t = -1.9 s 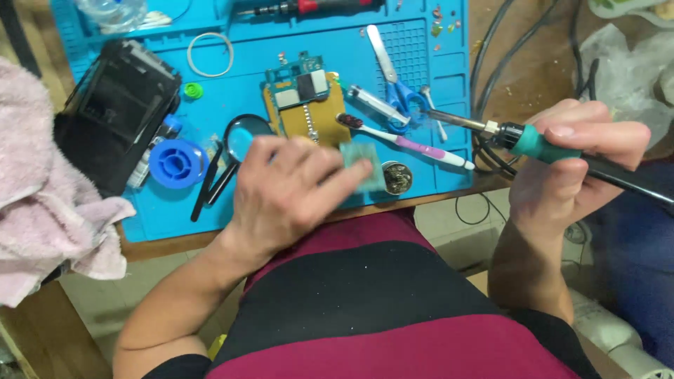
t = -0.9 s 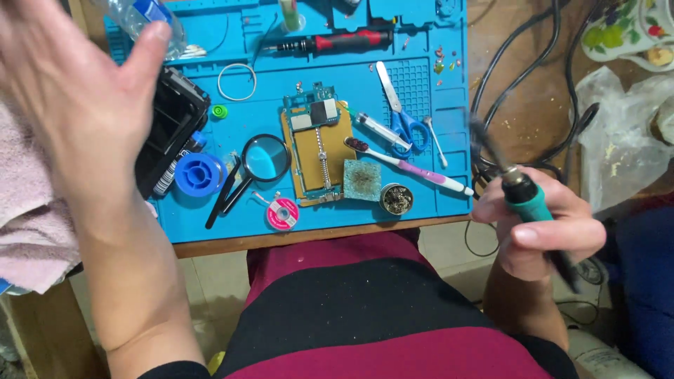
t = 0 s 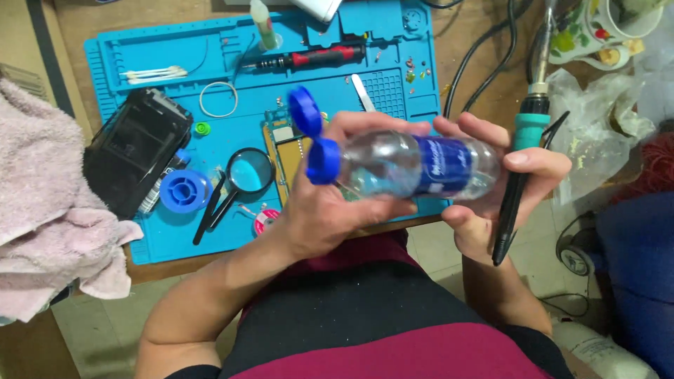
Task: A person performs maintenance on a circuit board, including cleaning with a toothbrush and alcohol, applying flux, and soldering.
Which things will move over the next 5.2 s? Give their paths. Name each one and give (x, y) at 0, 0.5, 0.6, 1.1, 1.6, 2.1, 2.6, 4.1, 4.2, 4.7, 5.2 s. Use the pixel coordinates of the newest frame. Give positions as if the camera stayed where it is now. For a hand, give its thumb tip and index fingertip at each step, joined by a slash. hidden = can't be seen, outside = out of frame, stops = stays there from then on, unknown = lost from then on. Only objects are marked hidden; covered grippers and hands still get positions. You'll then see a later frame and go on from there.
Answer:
soldering iron with green grip: (530, 128) (577, 133) (574, 136) (544, 133) (503, 123) (502, 127) (504, 128) (493, 122) (498, 124) (497, 117) (474, 118)
square green sponge: (348, 184) (348, 184) (348, 184) (319, 172) (314, 168) (316, 171) (317, 173) (310, 173) (313, 172) (315, 177) (319, 184)
clear alcohol bottle with blue cap: (413, 165) (477, 170) (472, 172) (435, 171) (389, 165) (378, 171) (376, 172) (385, 164) (389, 166) (387, 151) (364, 139)
left hand: (412, 210)/(396, 127) (345, 198)/(338, 156) (344, 205)/(331, 159) (311, 181)/(302, 148) (293, 184)/(288, 130) (293, 191)/(284, 126) (298, 191)/(287, 122) (285, 187)/(298, 127) (290, 188)/(291, 122) (290, 190)/(298, 122) (299, 197)/(289, 103)
right hand: (452, 220)/(511, 165) (501, 204)/(559, 173) (498, 206)/(557, 176) (474, 202)/(528, 170) (440, 193)/(493, 162) (433, 198)/(482, 167) (434, 198)/(484, 168) (433, 186)/(487, 159) (437, 191)/(490, 161) (438, 179)/(488, 157) (394, 181)/(447, 155)

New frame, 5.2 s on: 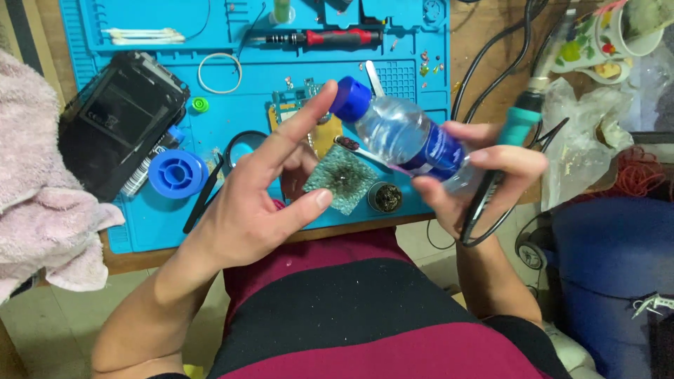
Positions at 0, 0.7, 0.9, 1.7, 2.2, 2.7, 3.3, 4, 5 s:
soldering iron with green grip: (519, 124) (492, 39) (465, 28) (476, 210) (439, 212) (439, 210) (430, 222) (436, 226) (426, 236)
square green sponge: (341, 179) (291, 162) (284, 155) (316, 167) (331, 181) (336, 177) (340, 183) (321, 181) (266, 160)
clear alcohol bottle with blue cap: (405, 137) (419, 85) (392, 65) (374, 65) stops
left hand: (329, 193)/(326, 90) (276, 181)/(275, 112) (276, 178)/(264, 115) (317, 196)/(298, 136) (327, 223)/(312, 148) (288, 197)/(313, 146) (321, 194)/(330, 185) (316, 188)/(317, 179) (266, 164)/(267, 157)
right hand: (424, 181)/(485, 158) (383, 126)/(464, 90) (372, 103)/(438, 72) (490, 252)/(506, 209) (468, 229)/(455, 206) (466, 225)/(453, 204) (455, 240)/(451, 220) (464, 247)/(455, 223) (440, 262)/(434, 256)

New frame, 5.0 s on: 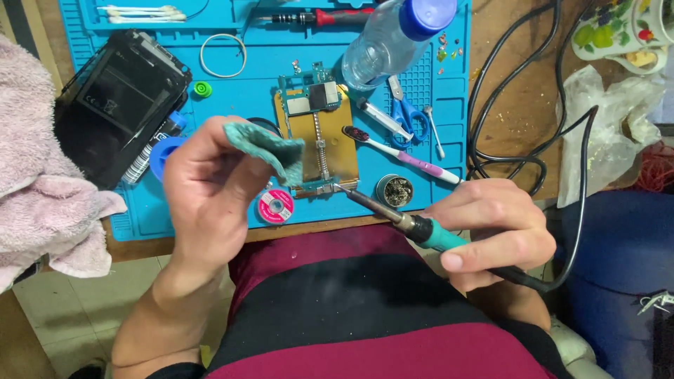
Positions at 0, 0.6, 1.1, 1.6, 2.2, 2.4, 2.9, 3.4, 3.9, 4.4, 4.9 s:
soldering iron with green grip: (438, 237) (435, 231) (444, 227) (485, 225) (637, 269) (604, 270) hidden hidden hidden hidden hidden
square green sponge: (269, 151) (316, 189) (336, 173) (216, 140) (246, 200) (235, 198) (247, 185) (283, 206) (315, 204) (360, 221) (348, 225)
left hand: (268, 155)/(270, 147) (319, 186)/(323, 181) (340, 183)/(329, 180) (228, 138)/(226, 134) (284, 206)/(261, 183) (255, 223)/(253, 166) (260, 194)/(251, 161) (286, 212)/(280, 189) (309, 212)/(311, 195) (340, 218)/(349, 239) (335, 226)/(339, 238)
right hand: (453, 265)/(446, 258) (452, 246)/(454, 242) (457, 245)/(433, 254) (492, 264)/(482, 259) outside/(636, 288) (573, 267)/(604, 290) (473, 215)/(474, 212) (480, 205)/(476, 196) (479, 200)/(476, 202) (449, 245)/(436, 245) (353, 234)/(367, 227)

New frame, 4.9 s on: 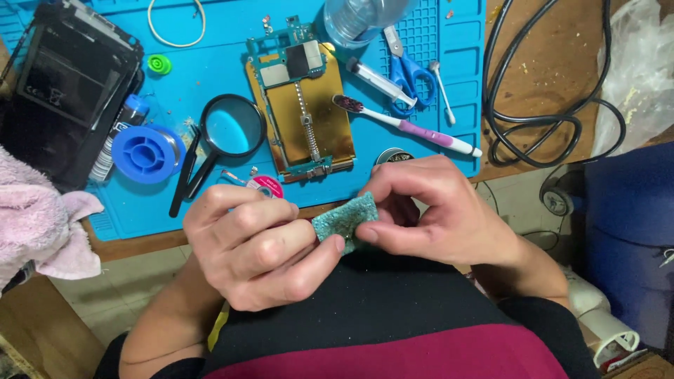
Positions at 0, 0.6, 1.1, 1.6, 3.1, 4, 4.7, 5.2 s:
square green sponge: (345, 221) (280, 156) (167, 68) stops
small tin of metal wool: (393, 158) (393, 158) (393, 158) (415, 144) (480, 63) stops
pink desoldering wick spool: (265, 188) (265, 188) (265, 188) (265, 188) (227, 206) hidden (183, 208) (183, 208)
tiny metal connector: hidden hidden (250, 172) (250, 172) (250, 172) hidden (320, 253) (323, 262)
left hand: (328, 230)/(334, 241) (262, 158)/(246, 153) (114, 84)/(121, 38) (206, 199)/(217, 170) (237, 203)/(222, 175) (241, 160)/(234, 177) (257, 276)/(300, 259) (317, 268)/(313, 240)
right hand: (353, 230)/(369, 220) (379, 184)/(389, 184) (396, 196)/(423, 131) (393, 159)/(423, 115) (469, 85)/(532, 26) (437, 126)/(481, 64) (315, 264)/(305, 241) (324, 262)/(317, 248)

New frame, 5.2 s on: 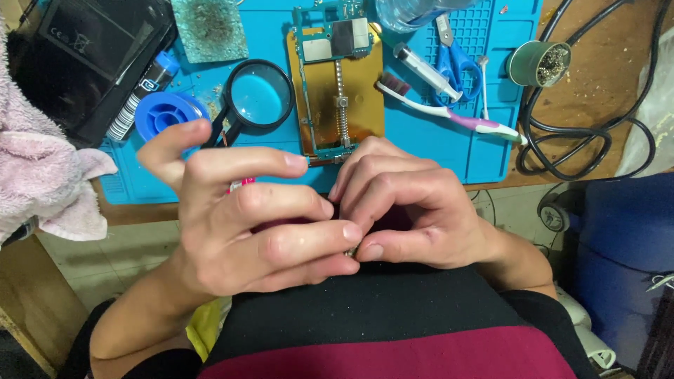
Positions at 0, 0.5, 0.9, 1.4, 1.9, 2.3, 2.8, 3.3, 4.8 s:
tiny metal connector: (351, 252) (326, 224) (309, 205) (331, 200) (357, 194) (363, 191) (370, 197) (371, 203) hidden
syringe with green needle hub: (427, 72) (427, 72) (427, 72) (427, 72) (424, 80) (545, 168) (497, 204) (492, 199) (322, 197)
left hand: (355, 258)/(352, 229) (359, 246)/(359, 222) (322, 217)/(303, 196) (288, 187)/(268, 169) (367, 210)/(354, 182) (373, 210)/(359, 178) (379, 213)/(367, 181) (378, 216)/(367, 189) (264, 217)/(255, 211)
right hand: (363, 252)/(351, 237) (360, 240)/(362, 232) (409, 174)/(414, 161) (459, 85)/(490, 71) (421, 81)/(450, 74) (577, 189)/(603, 168) (522, 219)/(558, 196) (513, 214)/(554, 193) (278, 222)/(291, 206)

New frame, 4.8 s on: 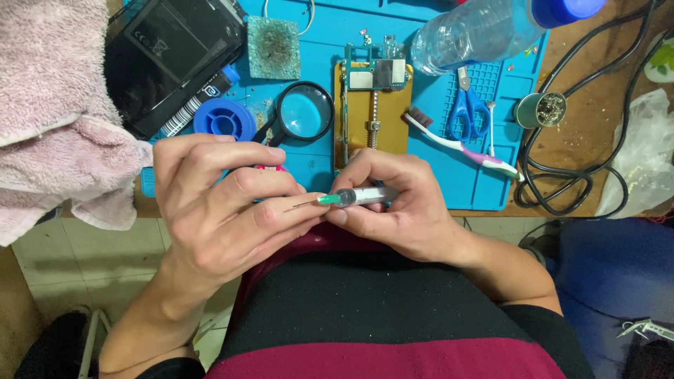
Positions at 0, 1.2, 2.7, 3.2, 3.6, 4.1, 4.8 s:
tiny metal connector: hidden (332, 214) (356, 220) (362, 194) (374, 189) (376, 203) hidden
syringe with green needle hub: (366, 196) (430, 213) (448, 224) (498, 196) (482, 165) stops
pink and white toothbrush: (463, 149) (463, 149) (463, 149) (463, 149) (467, 145) (462, 212) (425, 202)
left hand: (329, 202)/(322, 196) (345, 225)/(327, 200) (368, 229)/(353, 205) (373, 198)/(356, 183) (382, 195)/(368, 178) (384, 212)/(372, 191) (385, 214)/(375, 200)
right hand: (328, 213)/(338, 201) (443, 219)/(450, 202) (445, 226)/(462, 215) (489, 200)/(504, 200) (475, 149)/(494, 143) (490, 205)/(471, 203) (445, 195)/(434, 191)

